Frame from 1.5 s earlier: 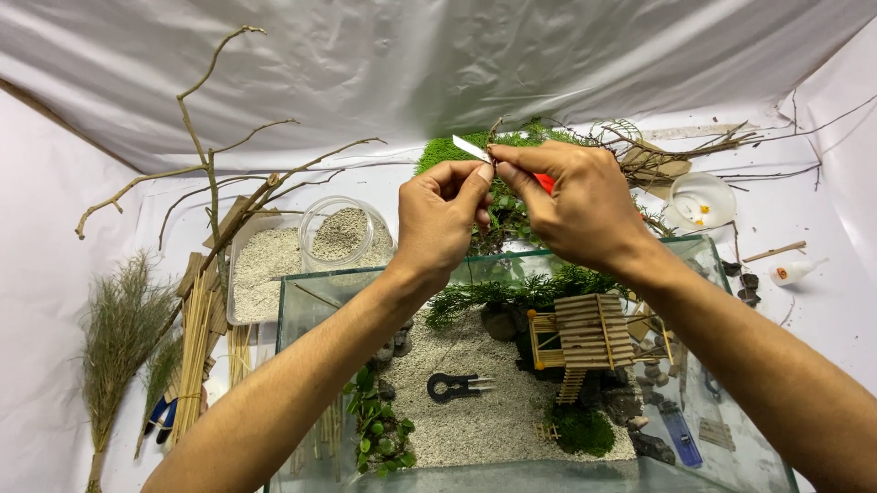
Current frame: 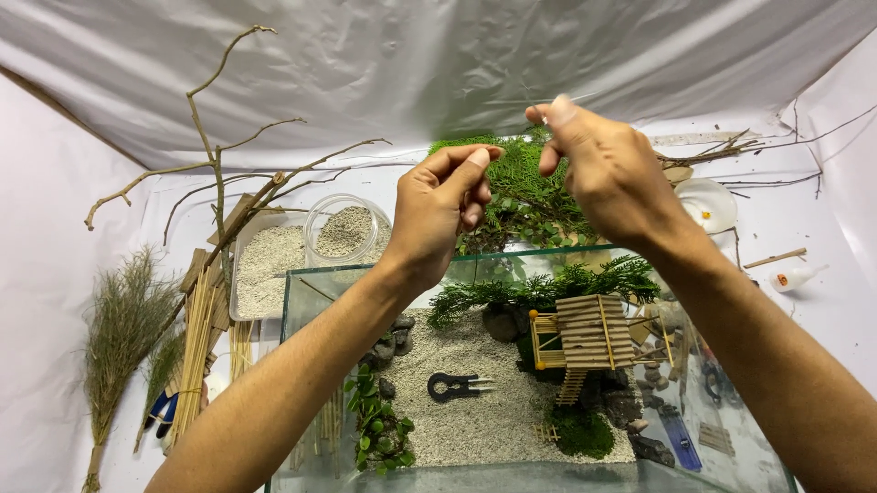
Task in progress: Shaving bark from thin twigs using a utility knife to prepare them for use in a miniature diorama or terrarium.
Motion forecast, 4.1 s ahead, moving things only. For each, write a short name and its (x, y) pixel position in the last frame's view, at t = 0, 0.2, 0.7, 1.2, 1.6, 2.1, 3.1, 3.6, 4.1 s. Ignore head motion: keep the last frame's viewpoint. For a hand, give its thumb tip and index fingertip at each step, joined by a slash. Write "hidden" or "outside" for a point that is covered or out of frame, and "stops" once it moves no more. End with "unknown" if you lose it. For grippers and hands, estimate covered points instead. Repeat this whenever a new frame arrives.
red utility knife: (559, 140) (545, 170) (532, 175) (572, 150) (582, 141) (707, 89) (712, 114) (616, 60) (596, 80)
thin curved twig: (502, 148) (491, 142) (491, 142) (501, 141) (518, 141) (643, 70) (636, 109) (494, 76) (529, 76)
left hand: (480, 154)/(496, 146) (473, 151)/(486, 138) (475, 154)/(485, 143) (482, 157)/(496, 143) (496, 157)/(514, 152) (454, 165)/(485, 208) (389, 20)/(382, 27) (441, 24)/(458, 42) unknown
right hand: (554, 99)/(526, 119) (512, 154)/(506, 125) (501, 160)/(505, 125) (541, 123)/(539, 101) (529, 131)/(544, 166) (637, 67)/(646, 88) (653, 107)/(649, 127) (534, 67)/(532, 62) (531, 27)/(539, 39)

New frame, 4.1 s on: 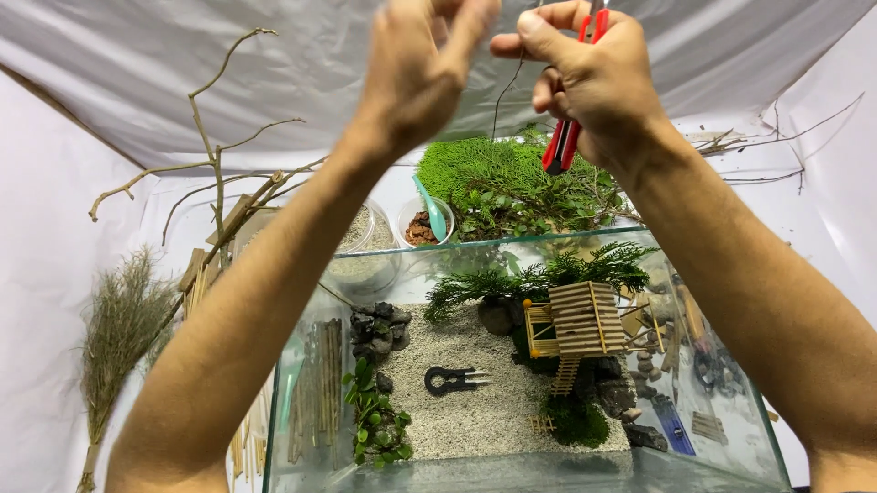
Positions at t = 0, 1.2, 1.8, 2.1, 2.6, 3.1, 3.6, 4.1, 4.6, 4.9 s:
red utility knife: (581, 68) (522, 107) (517, 122) (514, 128) (534, 149) (542, 139) (518, 114) (551, 146) (548, 131) (547, 144)
thin curved twig: (518, 66) (586, 71) (562, 62) (564, 78) (569, 72) (551, 69) (523, 88) (573, 61) (558, 64) (563, 47)
right hand: (519, 19)/(526, 31) (515, 103)/(520, 144) (519, 115)/(502, 117) (510, 130)/(504, 104) (508, 132)/(497, 116) (521, 117)/(510, 108) (514, 115)/(512, 109) (536, 99)/(513, 83) (525, 109)/(502, 92) (509, 121)/(494, 92)

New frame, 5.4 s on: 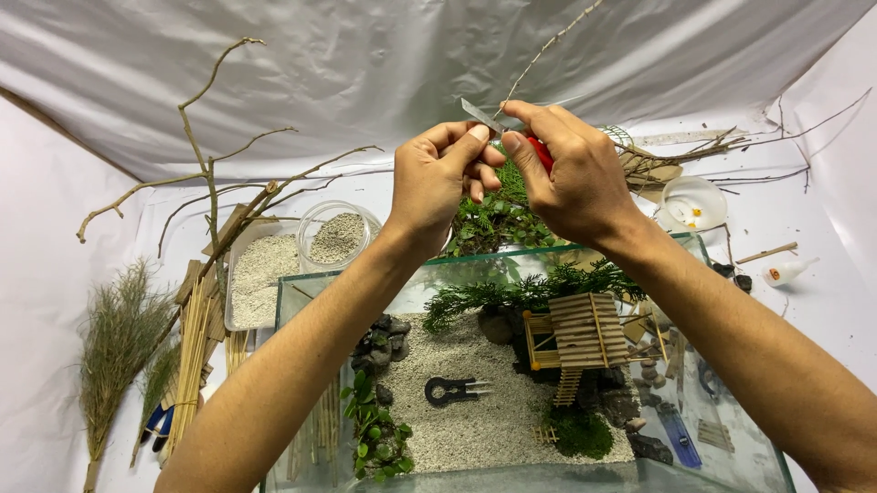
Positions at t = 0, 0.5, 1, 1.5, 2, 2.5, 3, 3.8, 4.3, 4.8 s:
red utility knife: (540, 153) (546, 156) (545, 150) (568, 127) (541, 161) (556, 148) (562, 137) (569, 142) (564, 133) (538, 165)
thin curved twig: (545, 48) (593, 47) (552, 65) (557, 75) (561, 60) (553, 57) (573, 50) (659, 52) (520, 139) (530, 59)
left hand: (480, 129)/(490, 129) (485, 134)/(496, 130) (487, 143)/(498, 127) (491, 147)/(508, 131) (484, 145)/(501, 126) (485, 147)/(501, 128) (486, 145)/(501, 122) (489, 149)/(505, 128) (503, 143)/(514, 144) (478, 136)/(489, 135)
right hand: (505, 132)/(498, 104) (512, 129)/(501, 110) (513, 129)/(510, 102) (538, 112)/(539, 88) (509, 144)/(503, 116) (522, 131)/(517, 105) (532, 123)/(536, 89) (523, 119)/(513, 108) (518, 112)/(526, 144) (504, 145)/(495, 143)

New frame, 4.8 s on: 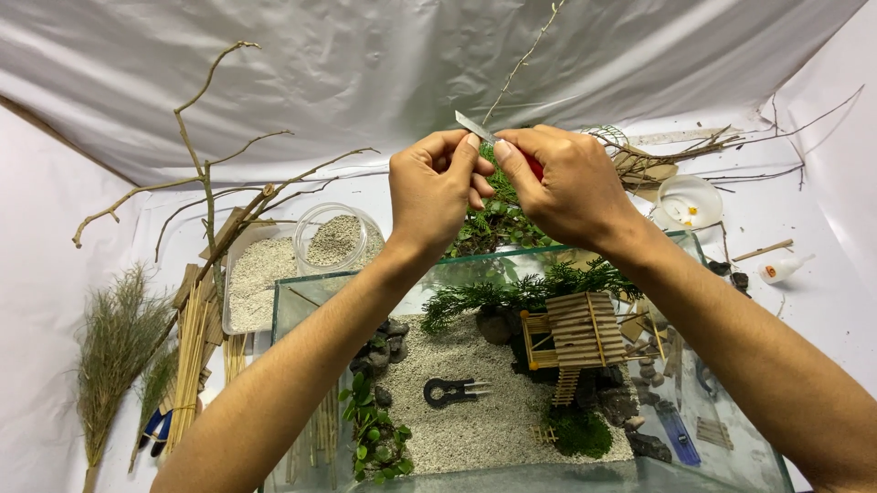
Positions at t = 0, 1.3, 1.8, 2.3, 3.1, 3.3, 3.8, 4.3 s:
red utility knife: (533, 164) (574, 175) (530, 166) (562, 146) (549, 141) (543, 163) stops
thin curved twig: (523, 59) (552, 72) (492, 72) (497, 69) (530, 70) (502, 67) stops
left hand: (473, 136)/(485, 136) (491, 155)/(504, 160) (474, 149)/(484, 147) (481, 151)/(491, 154) (495, 158)/(506, 154) (485, 149)/(494, 144) stops
right hand: (499, 145)/(490, 143) (538, 106)/(517, 110) (501, 153)/(494, 120) (525, 119)/(524, 123) (528, 98)/(520, 153) (508, 138)/(493, 142) stops

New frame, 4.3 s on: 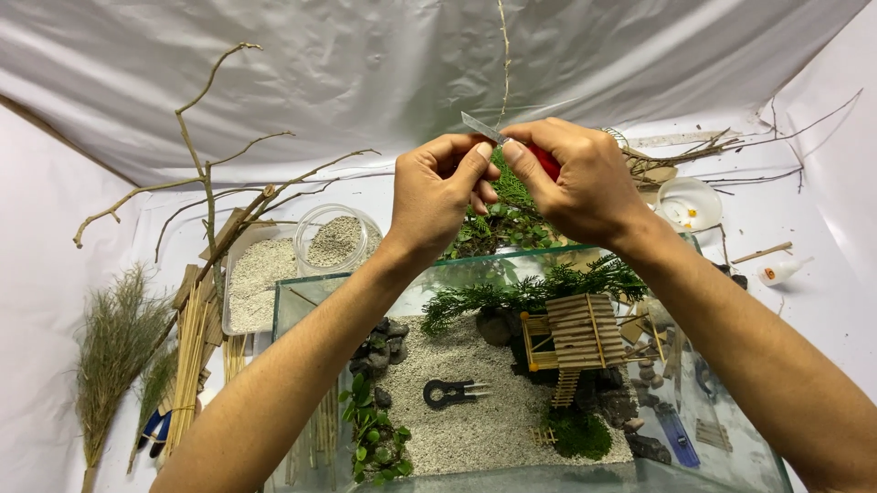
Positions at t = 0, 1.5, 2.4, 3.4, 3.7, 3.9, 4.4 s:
red utility knife: (543, 162) (567, 130) (561, 139) (542, 166) stops
thin curved twig: (506, 63) (549, 60) (507, 60) (559, 70) (561, 89) (551, 82) (561, 60)
left hand: (487, 145)/(496, 141) (515, 168)/(522, 158) (491, 154)/(498, 143) (478, 147)/(491, 142) (484, 157)/(502, 143) (480, 151)/(495, 136) (476, 148)/(492, 140)
right hand: (504, 139)/(498, 139) (518, 114)/(526, 143) (527, 116)/(522, 119) (505, 142)/(494, 144) (510, 137)/(501, 144) (511, 142)/(498, 143) (509, 145)/(506, 144)

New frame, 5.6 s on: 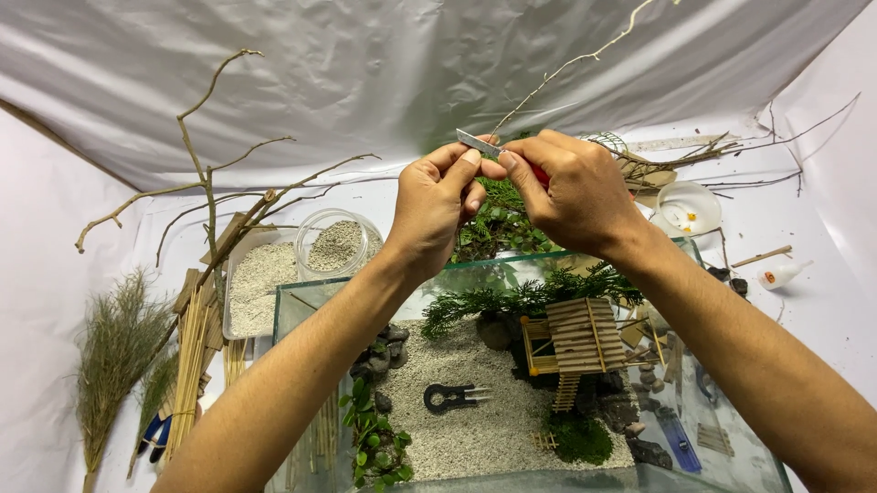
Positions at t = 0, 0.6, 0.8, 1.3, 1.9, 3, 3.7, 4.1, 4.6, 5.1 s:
red utility knife: (537, 173) (559, 156) (547, 170) (545, 167) (554, 155) (539, 173) (565, 149) (539, 175) (541, 166) (582, 133)
thin curved twig: (569, 63) (587, 64) (577, 72) (551, 83) (545, 100) (513, 71) (503, 71) (502, 71) (499, 68) (516, 70)
right hand: (505, 153)/(500, 155) (526, 125)/(520, 142) (509, 145)/(502, 149) (511, 139)/(502, 143) (511, 133)/(505, 141) (504, 149)/(492, 148) (527, 121)/(520, 135) (503, 155)/(497, 165) (507, 148)/(508, 152) (540, 101)/(537, 136)

